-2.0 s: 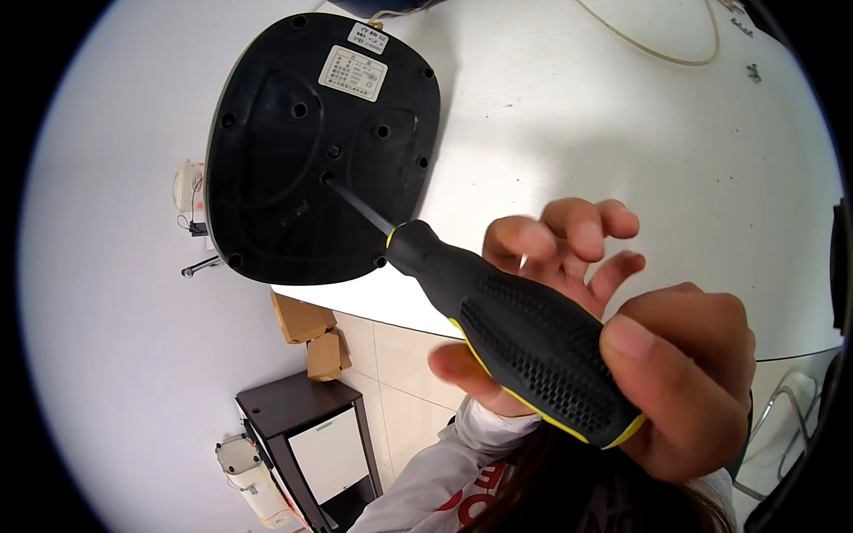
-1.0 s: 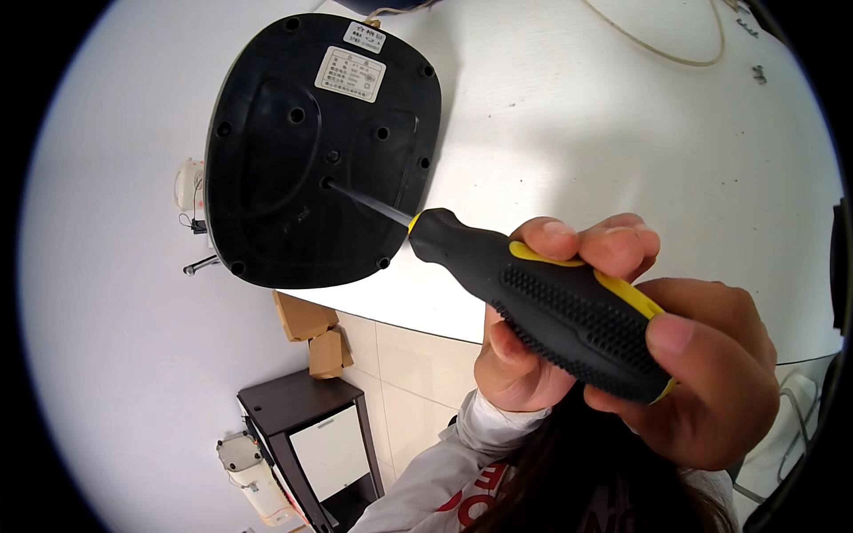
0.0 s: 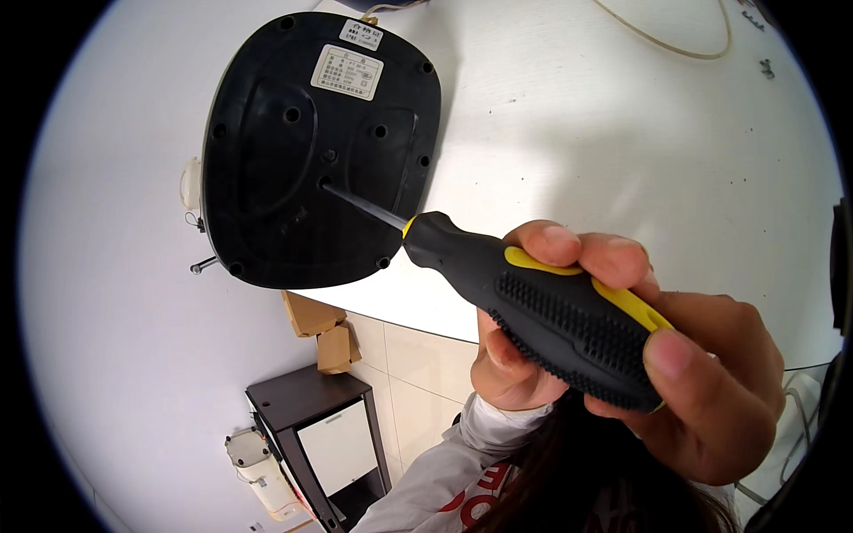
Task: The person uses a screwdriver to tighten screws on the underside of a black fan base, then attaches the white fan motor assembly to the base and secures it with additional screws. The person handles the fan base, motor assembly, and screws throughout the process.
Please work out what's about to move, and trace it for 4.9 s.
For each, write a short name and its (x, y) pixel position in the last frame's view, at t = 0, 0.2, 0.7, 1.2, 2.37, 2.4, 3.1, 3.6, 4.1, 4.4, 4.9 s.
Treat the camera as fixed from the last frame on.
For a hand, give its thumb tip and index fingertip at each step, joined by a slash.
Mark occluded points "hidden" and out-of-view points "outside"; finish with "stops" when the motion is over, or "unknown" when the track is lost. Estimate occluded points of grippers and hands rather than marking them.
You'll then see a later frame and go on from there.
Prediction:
black and yellow screwdriver: (509, 286) (504, 293) (505, 289) (488, 311) (495, 294) (493, 292) (495, 287) (464, 313) (464, 313) (456, 317) (442, 302)
left hand: (470, 360)/(536, 225) (464, 360)/(535, 224) (466, 356)/(528, 237) (461, 386)/(503, 259) (446, 356)/(464, 260) (434, 350)/(439, 267) (521, 440)/(582, 238) (416, 462)/(518, 291) (428, 416)/(450, 216) (399, 385)/(408, 250) (363, 377)/(406, 278)
right hand: (590, 376)/(651, 319) (580, 380)/(656, 343) (579, 370)/(640, 328) (545, 424)/(569, 390) (556, 402)/(637, 311) (553, 407)/(640, 312) (511, 444)/(671, 274) (551, 365)/(587, 341) (526, 448)/(612, 324) (489, 449)/(601, 354) (518, 382)/(505, 399)

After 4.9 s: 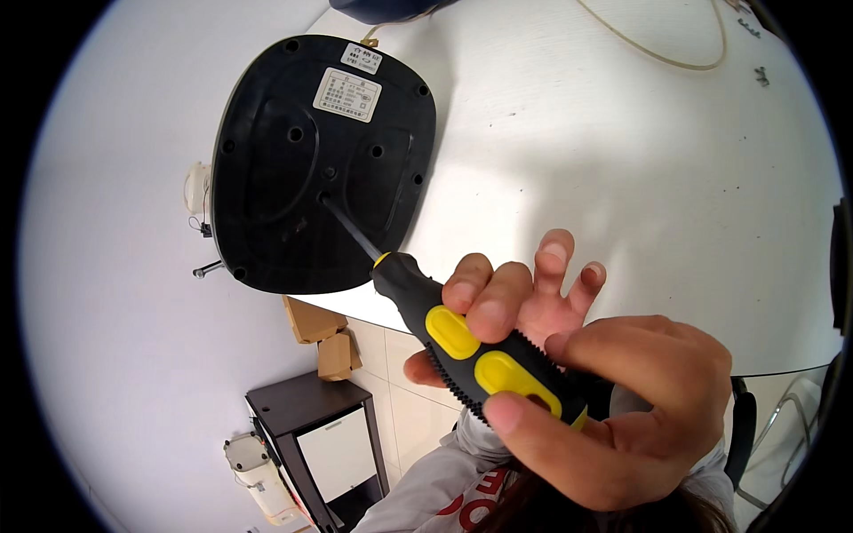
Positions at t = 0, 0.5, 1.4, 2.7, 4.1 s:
black and yellow screwdriver: (453, 324) (478, 352) (464, 337) (451, 314) (583, 296)
left hand: (381, 386)/(424, 304) (408, 391)/(480, 283) (417, 399)/(476, 297) (419, 337)/(468, 281) (369, 280)/(345, 225)
right hand: (516, 391)/(505, 404) (525, 397)/(582, 377) (504, 384)/(514, 381) (536, 379)/(523, 346) (630, 411)/(692, 292)

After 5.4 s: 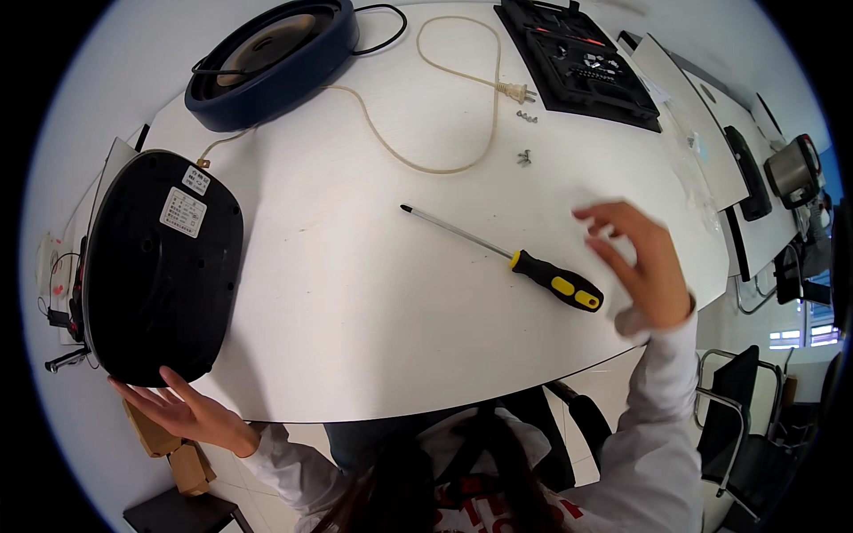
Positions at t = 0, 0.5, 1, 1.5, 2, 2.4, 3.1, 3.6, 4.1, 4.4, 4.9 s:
black and yellow screwdriver: (526, 265) (526, 265) (526, 265) (526, 265) (496, 248) (466, 271) (463, 272) (465, 278) (444, 310) (369, 300) (308, 294)
small silver screw: (525, 159) (525, 159) (522, 176) (474, 314) (322, 293) (334, 297) (344, 304) (346, 306) (326, 348) (218, 287) (217, 249)
left hand: (157, 368)/(117, 380) (223, 384)/(155, 373) (385, 333)/(358, 300) (463, 321)/(460, 309) (320, 302)/(310, 292) (327, 305)/(319, 294) (339, 309)/(330, 300) (340, 313)/(332, 306) (453, 342)/(453, 305) (298, 298)/(340, 300) (244, 296)/(276, 297)
right hand: (590, 246)/(585, 213) (541, 158)/(536, 145) (532, 181)/(529, 166) (507, 314)/(493, 295) (521, 268)/(505, 242) (516, 277)/(480, 255) (516, 276)/(478, 256) (515, 282)/(482, 261) (500, 326)/(471, 296) (489, 361)/(478, 298) (406, 386)/(420, 339)

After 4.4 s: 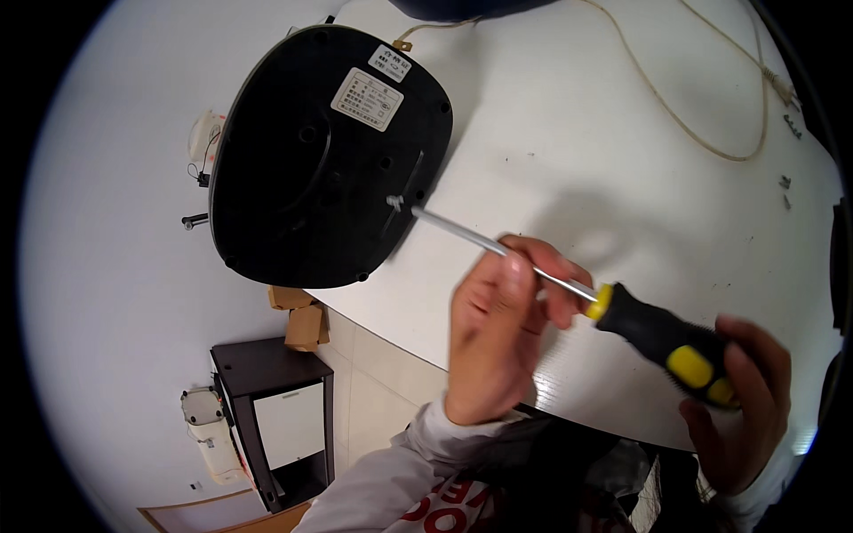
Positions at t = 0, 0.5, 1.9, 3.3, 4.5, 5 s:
black and yellow screwdriver: (609, 306) (528, 302) (499, 304) (508, 304) (513, 303) (495, 299)
small silver screw: (395, 201) (402, 156) hidden hidden hidden hidden
left hand: (507, 255)/(560, 274) (429, 222)/(475, 240) (405, 209)/(441, 211) (454, 385)/(557, 254) (446, 313)/(536, 224) (413, 365)/(492, 246)
right hand: (671, 416)/(718, 357) (590, 430)/(646, 397) (570, 395)/(605, 369) (533, 444)/(624, 346) (542, 373)/(621, 344) (511, 406)/(596, 340)

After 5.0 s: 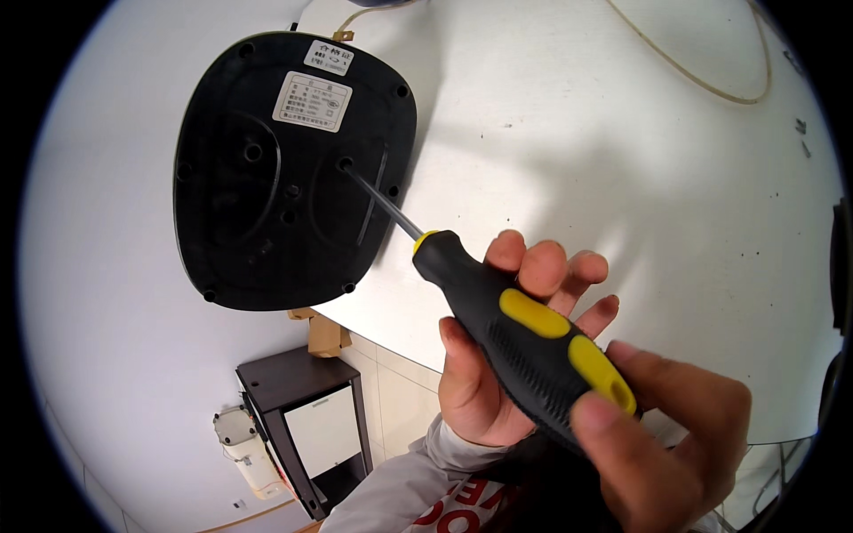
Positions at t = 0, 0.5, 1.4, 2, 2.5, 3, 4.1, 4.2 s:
black and yellow screwdriver: (496, 308) (519, 312) (514, 313) (502, 326) (505, 316) stops
left hand: (406, 392)/(484, 249) (445, 409)/(522, 270) (446, 387)/(549, 263) (413, 400)/(536, 279) (449, 370)/(539, 297) (450, 395)/(561, 269) (433, 374)/(513, 246) (440, 371)/(521, 248)
right hand: (520, 431)/(617, 364) (573, 414)/(626, 386) (513, 448)/(634, 358) (509, 453)/(621, 375) (521, 364)/(522, 356) (517, 461)/(620, 356) (523, 395)/(625, 337) (533, 394)/(630, 337)

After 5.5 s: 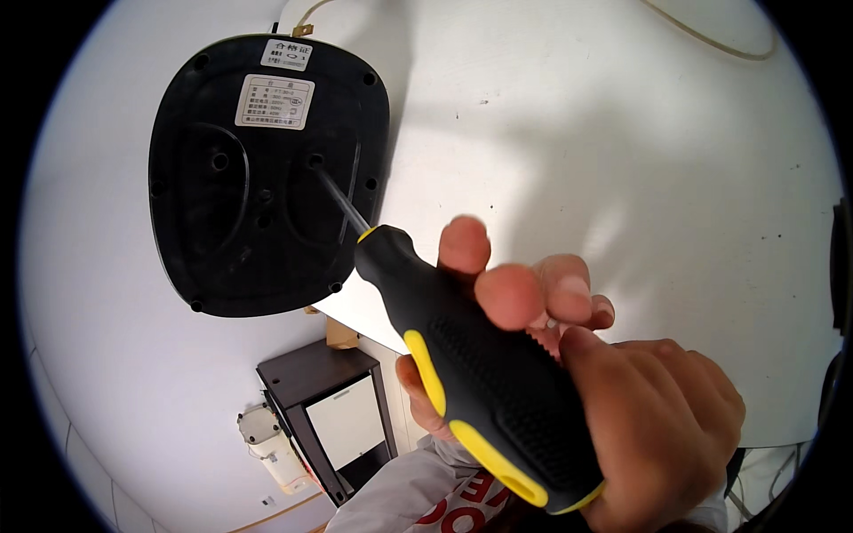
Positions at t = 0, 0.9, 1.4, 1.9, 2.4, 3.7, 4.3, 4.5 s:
black and yellow screwdriver: (453, 336) (466, 286) (480, 248) (481, 254) (510, 317) (593, 359) (592, 363) (594, 367)
small silver screw: hidden hidden hidden hidden hidden (739, 174) (751, 175) (757, 204)
left hand: (403, 365)/(454, 225) (486, 354)/(551, 219) (523, 330)/(587, 227) (522, 346)/(572, 256) (500, 340)/(580, 307) (558, 406)/(576, 357) (559, 413)/(577, 363) (558, 415)/(578, 363)
right hand: (542, 336)/(567, 328) (539, 386)/(612, 329) (591, 372)/(641, 322) (593, 376)/(621, 340) (634, 430)/(660, 405) (765, 162)/(710, 120) (772, 160)/(714, 154) (781, 192)/(718, 173)

